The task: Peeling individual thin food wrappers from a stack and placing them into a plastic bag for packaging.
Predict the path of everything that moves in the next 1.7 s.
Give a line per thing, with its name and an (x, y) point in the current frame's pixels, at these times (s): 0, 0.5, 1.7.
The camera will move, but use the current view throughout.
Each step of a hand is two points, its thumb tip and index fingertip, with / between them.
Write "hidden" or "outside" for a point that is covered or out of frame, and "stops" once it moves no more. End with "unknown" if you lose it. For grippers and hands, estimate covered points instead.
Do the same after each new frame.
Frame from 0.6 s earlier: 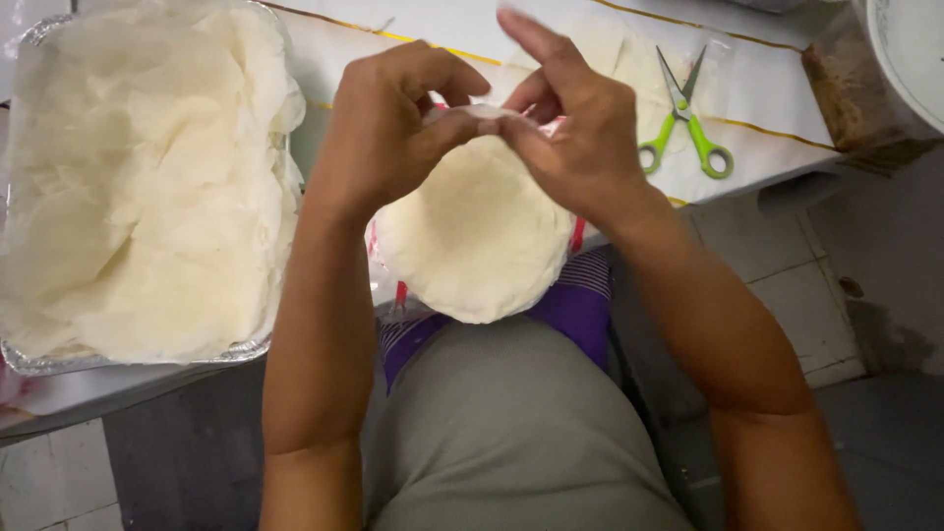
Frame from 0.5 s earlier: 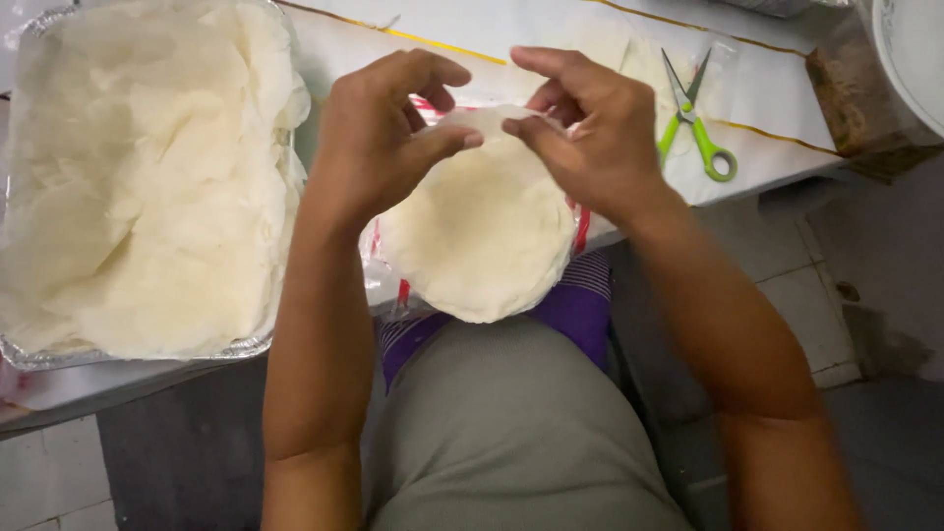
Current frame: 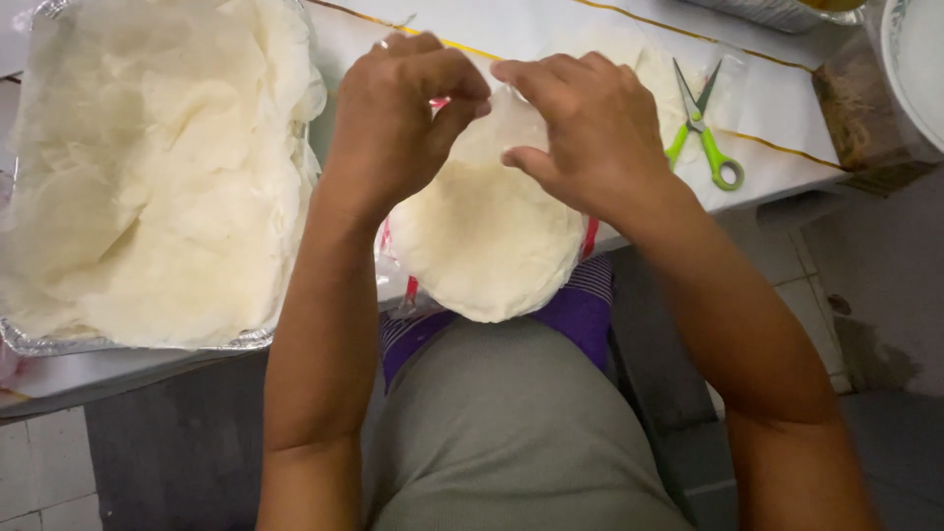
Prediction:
thin translucent round food wrapper: (485, 174) (500, 115) (591, 115)
left hand: (477, 97)/(480, 103) (463, 178)/(452, 184) (472, 215)/(448, 188)
right hand: (506, 159)/(499, 70) (510, 73)/(541, 85) (617, 57)/(647, 83)

